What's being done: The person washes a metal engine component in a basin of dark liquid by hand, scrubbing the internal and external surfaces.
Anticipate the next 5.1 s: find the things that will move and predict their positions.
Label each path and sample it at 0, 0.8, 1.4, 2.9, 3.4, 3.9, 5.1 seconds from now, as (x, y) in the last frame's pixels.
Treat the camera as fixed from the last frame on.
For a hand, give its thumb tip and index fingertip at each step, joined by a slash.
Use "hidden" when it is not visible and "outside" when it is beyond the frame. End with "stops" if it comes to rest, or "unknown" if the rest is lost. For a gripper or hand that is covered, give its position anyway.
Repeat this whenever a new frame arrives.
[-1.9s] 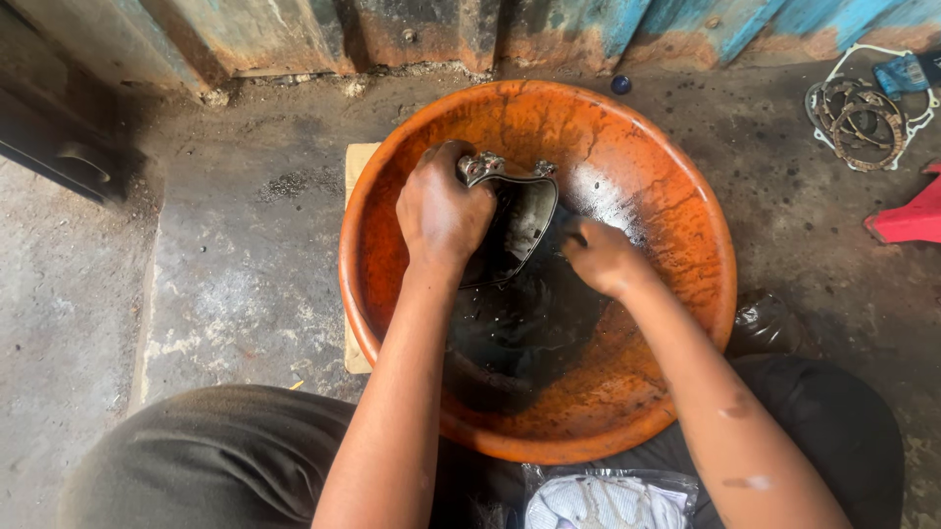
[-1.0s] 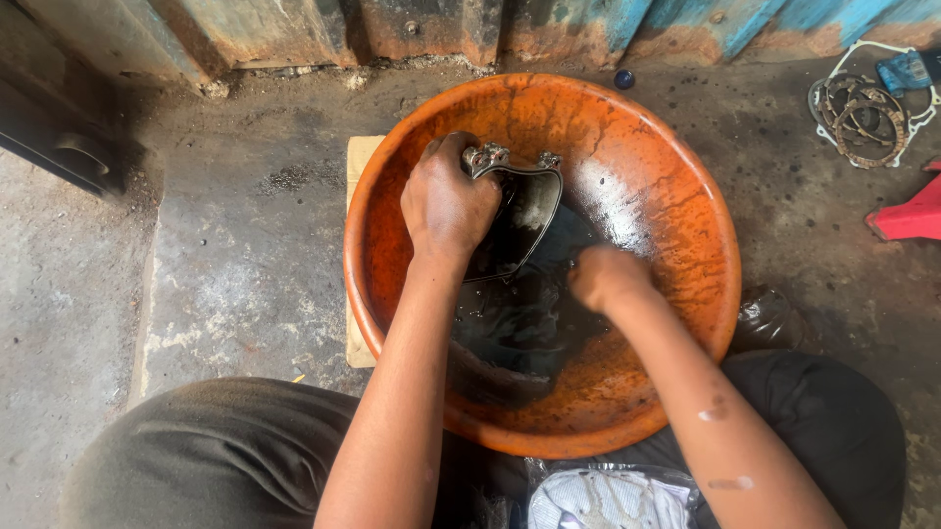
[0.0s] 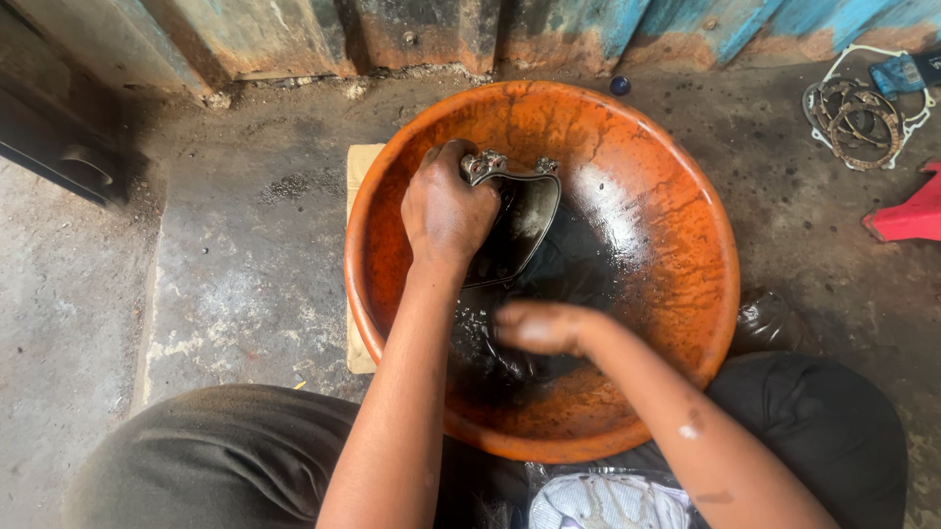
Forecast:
gray metal engine cover: (512, 217) (510, 208) (509, 214) (554, 170) (566, 177) (564, 206) (560, 186)
left hand: (479, 175)/(472, 148) (476, 176)/(469, 149) (475, 178)/(467, 146) (504, 183)/(498, 93) (504, 212)/(506, 122) (495, 238)/(514, 158) (499, 218)/(472, 158)
right hand: (505, 325)/(505, 326) (539, 246)/(532, 246) (502, 308)/(503, 299) (591, 224)/(609, 159) (609, 219)/(624, 160) (603, 256)/(614, 198) (584, 226)/(580, 211)

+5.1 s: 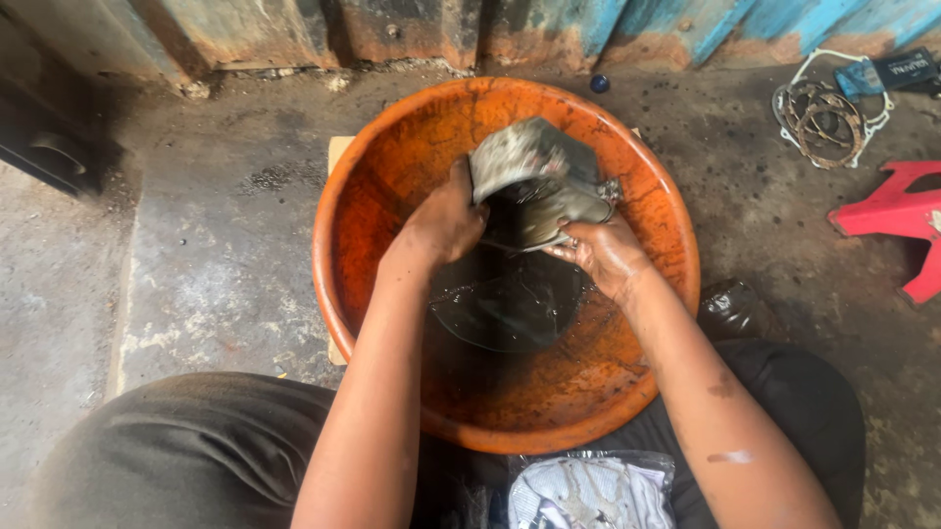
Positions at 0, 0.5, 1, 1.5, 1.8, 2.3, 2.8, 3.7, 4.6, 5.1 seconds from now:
gray metal engine cover: (538, 184) (533, 209) (523, 195) (525, 201) (529, 197) (530, 209) stops
left hand: (479, 212)/(453, 154) (471, 207)/(468, 141) (469, 211)/(429, 154) (482, 220)/(441, 157) (480, 217)/(445, 157) (478, 217)/(456, 157) (484, 216)/(467, 152) (487, 218)/(475, 151) (480, 217)/(463, 151) (484, 220)/(462, 154)
right hand: (561, 223)/(558, 208) (547, 238)/(578, 245) (534, 253)/(532, 241) (543, 279)/(535, 244) (553, 273)/(542, 227) (516, 284)/(508, 270) (522, 301)/(511, 265) (539, 289)/(544, 271) (538, 307)/(538, 270) (536, 306)/(521, 257)

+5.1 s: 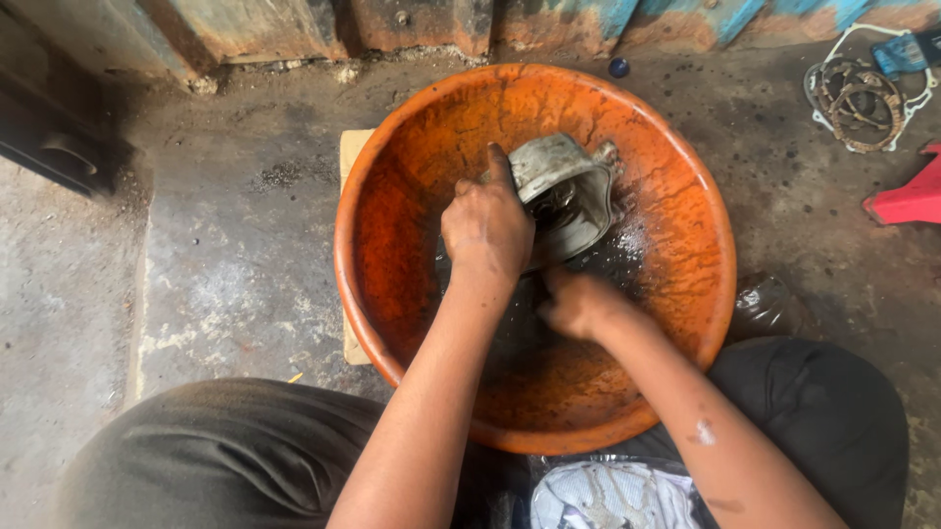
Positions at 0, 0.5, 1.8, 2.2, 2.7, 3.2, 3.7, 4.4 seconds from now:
gray metal engine cover: (557, 197) (552, 191) (575, 177) (577, 179) (573, 184) (574, 180) (575, 181) (564, 175)
left hand: (504, 211)/(481, 142) (500, 217)/(480, 128) (526, 192)/(537, 131) (526, 194)/(538, 132) (529, 198)/(538, 136) (527, 194)/(536, 135) (528, 196)/(538, 135) (547, 202)/(518, 194)
right hand: (556, 299)/(540, 248) (601, 242)/(587, 183) (568, 271)/(557, 216) (546, 270)/(534, 226) (548, 282)/(541, 239) (540, 262)/(544, 235) (495, 299)/(484, 285) (579, 230)/(571, 203)

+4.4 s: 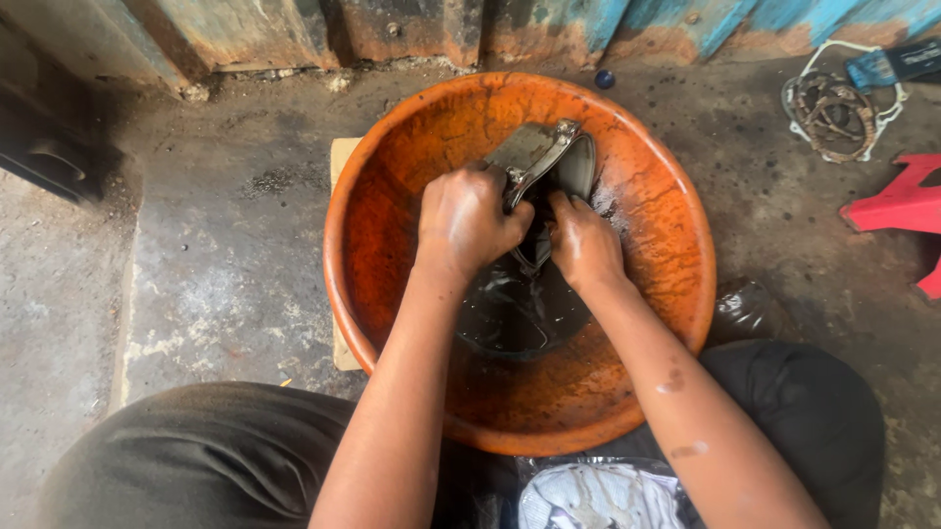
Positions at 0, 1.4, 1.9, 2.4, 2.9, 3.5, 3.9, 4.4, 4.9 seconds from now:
gray metal engine cover: (543, 179) (544, 184) (543, 186) (543, 187) (544, 184) (545, 191) (543, 189) (547, 201) (536, 202)
left hand: (527, 206)/(498, 198) (516, 228)/(529, 153) (518, 229)/(532, 157) (516, 232)/(530, 160) (512, 228)/(530, 157) (499, 220)/(518, 155) (498, 219)/(518, 157) (496, 218)/(514, 156) (507, 224)/(506, 165)
right hand: (560, 234)/(553, 207) (561, 244)/(551, 231) (546, 253)/(539, 237) (543, 254)/(536, 234) (546, 238)/(537, 226) (542, 235)/(541, 229) (531, 261)/(525, 258) (530, 239)/(530, 227) (516, 243)/(519, 232)

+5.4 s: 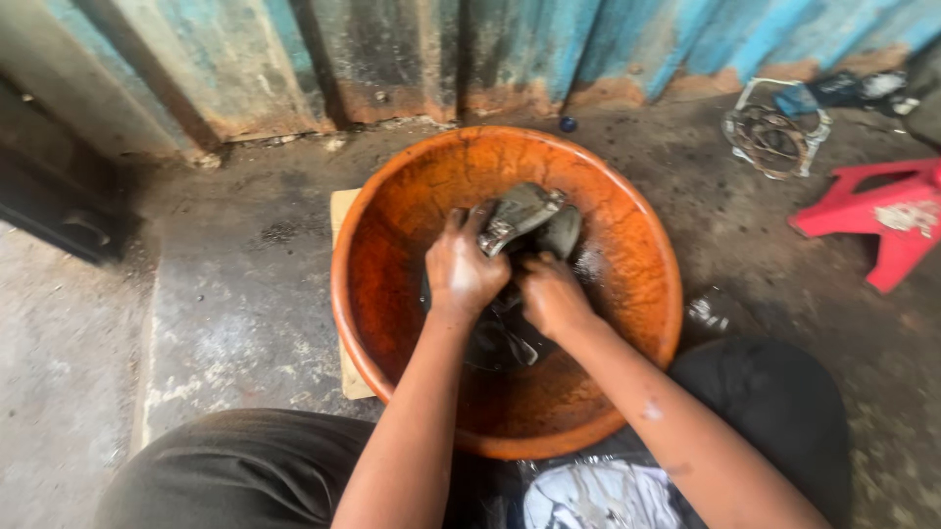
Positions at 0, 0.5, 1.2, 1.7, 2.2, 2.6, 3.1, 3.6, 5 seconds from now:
left hand: (493, 245)/(491, 197) (494, 245)/(493, 199) (489, 251)/(487, 201) (491, 249)/(484, 199) (496, 250)/(488, 196) (490, 251)/(472, 198) (485, 249)/(471, 198) (492, 248)/(476, 198) (487, 244)/(479, 195)
right hand: (532, 298)/(520, 278) (523, 317)/(505, 294) (531, 310)/(515, 291) (533, 313)/(523, 297) (545, 315)/(549, 313) (547, 309)/(517, 278) (525, 316)/(520, 305) (536, 300)/(530, 288) (523, 318)/(528, 316)

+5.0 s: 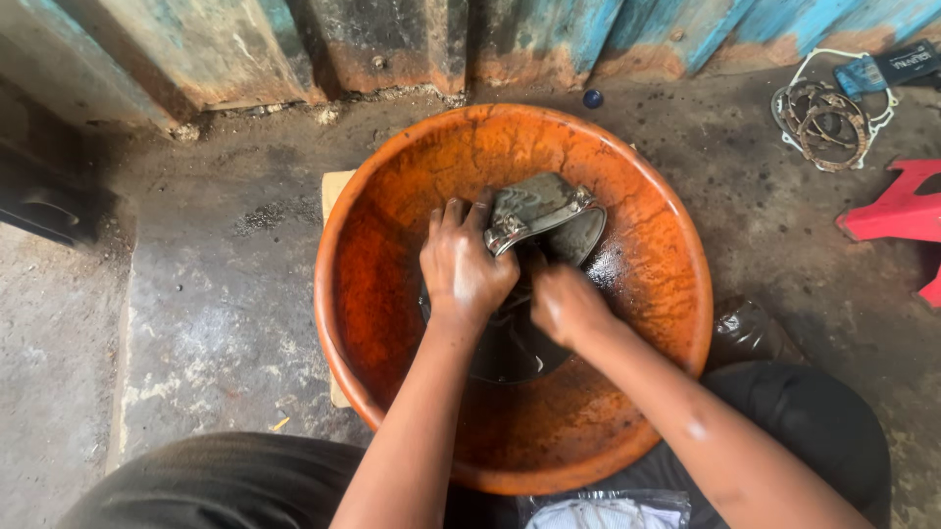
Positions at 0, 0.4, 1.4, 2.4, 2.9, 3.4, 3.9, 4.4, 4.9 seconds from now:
gray metal engine cover: (544, 223) (546, 221) (543, 225) (535, 160) (583, 196) (572, 208) (522, 220) (537, 229) (538, 226)
left hand: (496, 246)/(488, 187) (499, 244)/(481, 186) (500, 247)/(471, 189) (470, 211)/(428, 124) (544, 257)/(514, 136) (541, 233)/(504, 121) (471, 245)/(444, 172) (495, 246)/(456, 189) (496, 247)/(463, 195)
right hand: (532, 317)/(537, 315) (533, 320)/(535, 304) (544, 309)/(541, 277) (592, 271)/(574, 252) (598, 221)/(586, 196) (621, 198)/(610, 172) (573, 244)/(567, 231) (574, 306)/(555, 246) (539, 304)/(540, 298)

